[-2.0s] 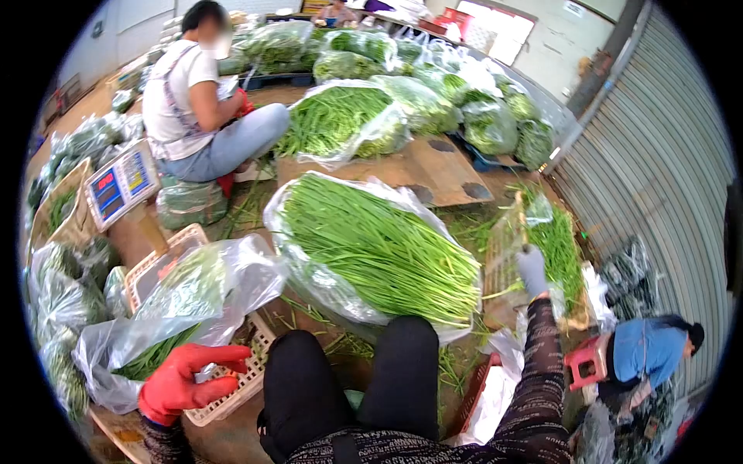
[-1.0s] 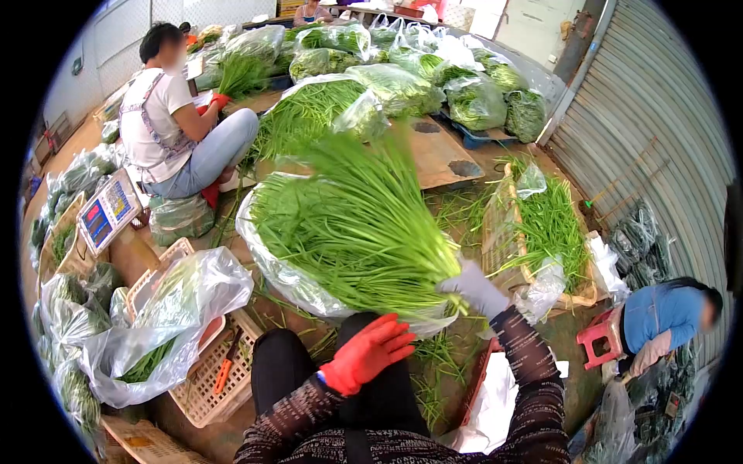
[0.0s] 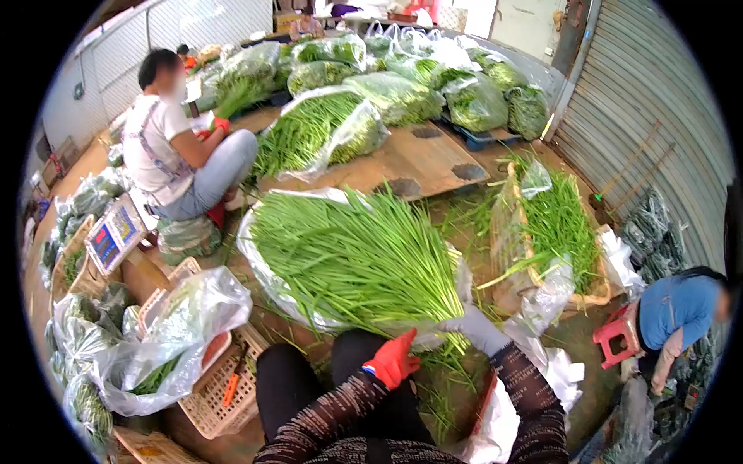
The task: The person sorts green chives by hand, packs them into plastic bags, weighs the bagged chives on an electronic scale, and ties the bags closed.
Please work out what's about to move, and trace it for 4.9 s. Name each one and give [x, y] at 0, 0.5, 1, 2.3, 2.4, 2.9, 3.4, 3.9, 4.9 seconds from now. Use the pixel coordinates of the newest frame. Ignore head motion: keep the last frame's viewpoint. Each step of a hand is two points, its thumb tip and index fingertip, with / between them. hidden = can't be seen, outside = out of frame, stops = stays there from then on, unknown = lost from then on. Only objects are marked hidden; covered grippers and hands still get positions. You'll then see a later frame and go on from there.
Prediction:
bunch of green chives: [371, 261] [372, 255] [371, 267] [305, 291] [305, 290] [311, 290] [308, 289] [309, 286] [303, 283]
left hand: [410, 338]/[411, 336] [419, 330]/[415, 327] [430, 358]/[423, 348] [319, 360]/[347, 360] [328, 370]/[351, 368] [345, 374]/[345, 370] [328, 372]/[343, 358] [333, 374]/[345, 362] [335, 375]/[343, 358]
right hand: [441, 328]/[440, 311] [431, 334]/[434, 311] [425, 350]/[419, 328] [337, 348]/[355, 310] [331, 355]/[352, 340] [337, 445]/[341, 439] [334, 368]/[350, 318] [332, 421]/[326, 417] [496, 287]/[512, 266]

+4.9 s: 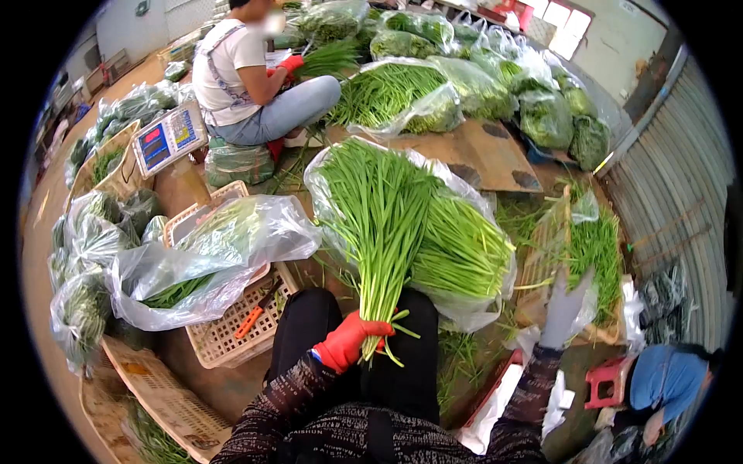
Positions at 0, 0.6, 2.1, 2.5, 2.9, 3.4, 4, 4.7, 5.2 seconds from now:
clear plastic bag of chives: [211, 260] [211, 260] [155, 258] [161, 239] [187, 248] stops
bunch of green chives: [381, 232] [437, 249] [184, 253] hidden hidden hidden hidden hidden hidden
bunch of green chives: hidden hidden hidden hidden hidden hidden hidden [427, 210] [405, 237]
left hand: [388, 330]/[396, 316] [361, 374]/[372, 326] [107, 286]/[108, 247] [84, 270]/[83, 222] [121, 269]/[115, 236] [355, 345]/[375, 319] [448, 332]/[463, 304] [462, 314]/[463, 297] [446, 309]/[460, 309]
right hand: [549, 287]/[566, 272] [421, 281]/[408, 277] [224, 200]/[222, 184] [215, 145]/[216, 152] [220, 166]/[214, 171] [501, 272]/[505, 254] [469, 306]/[479, 277] [497, 270]/[493, 256] [443, 342]/[454, 304]

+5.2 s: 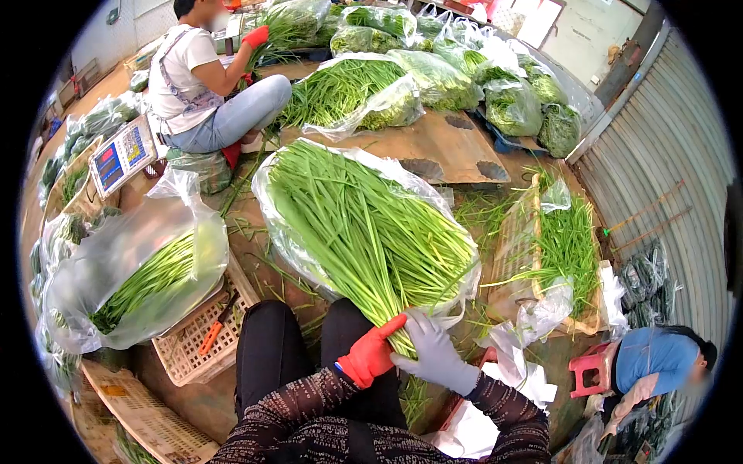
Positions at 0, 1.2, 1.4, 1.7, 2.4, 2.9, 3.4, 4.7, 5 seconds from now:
clear plastic bag of chives: [139, 267] [139, 267] [139, 267] [139, 267] [139, 267] [139, 267] [109, 282] [132, 249] [154, 259]
bunch of green chives: [348, 244] [345, 250] [345, 248] [349, 250] [344, 241] [353, 232] [208, 117] [116, 280] [127, 269]
left hand: [399, 319]/[416, 317] [397, 328]/[411, 320] [392, 322]/[408, 314] [397, 326]/[411, 319] [405, 323]/[412, 318] [389, 328]/[394, 307] [138, 228]/[143, 184] [56, 249]/[55, 248] [89, 303]/[77, 265]
right hand: [396, 354]/[406, 314] [436, 384]/[439, 374] [428, 366]/[429, 348] [409, 362]/[410, 369] [404, 366]/[410, 334] [450, 378]/[454, 368] [151, 325]/[134, 314] [183, 125]/[186, 128] [162, 172]/[162, 179]

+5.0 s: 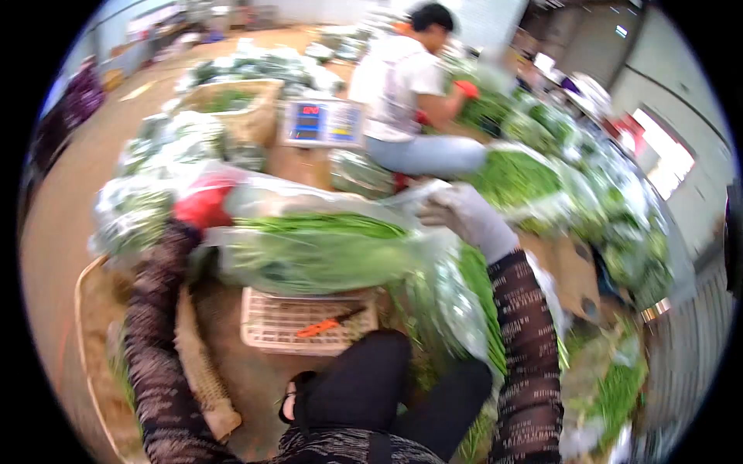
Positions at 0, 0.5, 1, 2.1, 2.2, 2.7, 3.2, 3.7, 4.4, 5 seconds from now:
clear plastic bag of chives: [325, 238] [342, 242] stops
left hand: [227, 225]/[234, 182] [434, 369]/[453, 348] [485, 437]/[498, 427] [507, 379]/[514, 375] [507, 383]/[513, 378] [494, 399]/[499, 391] [492, 377]/[506, 381] [492, 395]/[497, 386] [494, 384]/[497, 383] [485, 383]/[494, 390]
right hand: [432, 194]/[420, 196] [542, 369]/[548, 361] [548, 367]/[564, 344] [561, 348]/[568, 344] [549, 347]/[557, 346] [493, 395]/[508, 381] [533, 368]/[537, 369] [498, 387]/[507, 377] [526, 368]/[523, 369] [512, 384]/[515, 378]

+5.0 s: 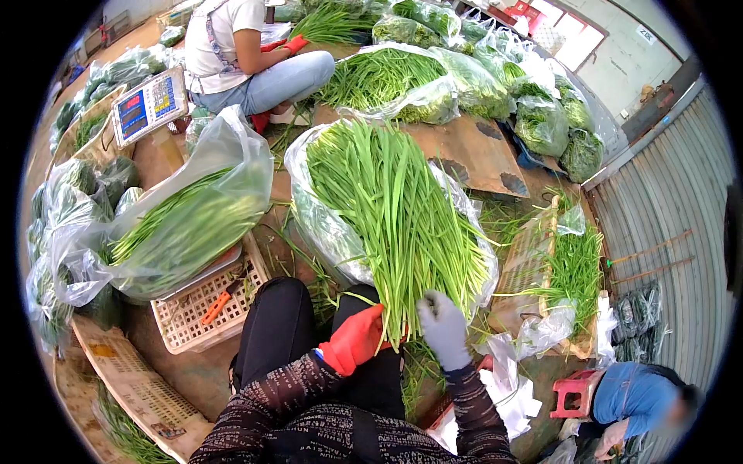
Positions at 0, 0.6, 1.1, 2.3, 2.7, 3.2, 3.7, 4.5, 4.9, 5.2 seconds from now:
bunch of green chives: [389, 238] [376, 240] [353, 240] [358, 245] [357, 241] [357, 239] [357, 243] [356, 245] [342, 234] [337, 233]
left hand: [386, 310]/[405, 314] [382, 307]/[396, 307] [365, 307]/[371, 309] [363, 315]/[363, 322] [368, 326]/[375, 324] [368, 311]/[369, 309] [367, 311]/[373, 309] [363, 316]/[370, 300] [332, 294]/[344, 279] [329, 295]/[341, 281]
right hand: [423, 303]/[425, 293] [407, 326]/[410, 319] [415, 327]/[424, 333] [374, 302]/[378, 308] [363, 332]/[367, 326] [439, 371]/[436, 378] [384, 308]/[385, 319] [380, 317]/[375, 317] [425, 309]/[428, 303] [443, 314]/[454, 304]

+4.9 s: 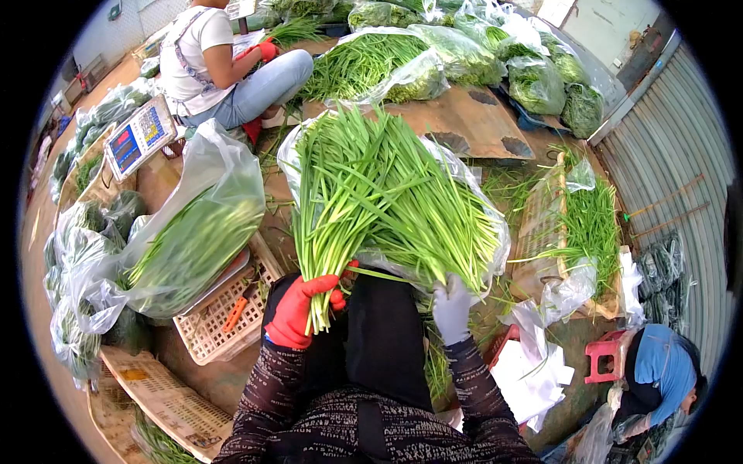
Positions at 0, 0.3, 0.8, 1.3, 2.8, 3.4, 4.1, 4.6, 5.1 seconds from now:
bunch of green chives: [334, 220] [330, 220] [354, 220] [353, 221] [376, 219] [374, 225] [365, 214] [372, 196] [386, 226]
left hand: [332, 281]/[344, 265] [330, 282]/[342, 267] [377, 295]/[383, 280] [371, 300]/[380, 287] [409, 291]/[409, 286] [394, 298]/[402, 289] [385, 296]/[395, 282] [398, 298]/[408, 273] [410, 316]/[418, 300]
right hand: [436, 285]/[439, 279] [453, 288]/[463, 276] [418, 351]/[422, 346] [448, 273]/[460, 280] [423, 269]/[432, 262] [408, 293]/[405, 303] [446, 284]/[487, 261] [488, 251]/[504, 239] [417, 318]/[429, 301]

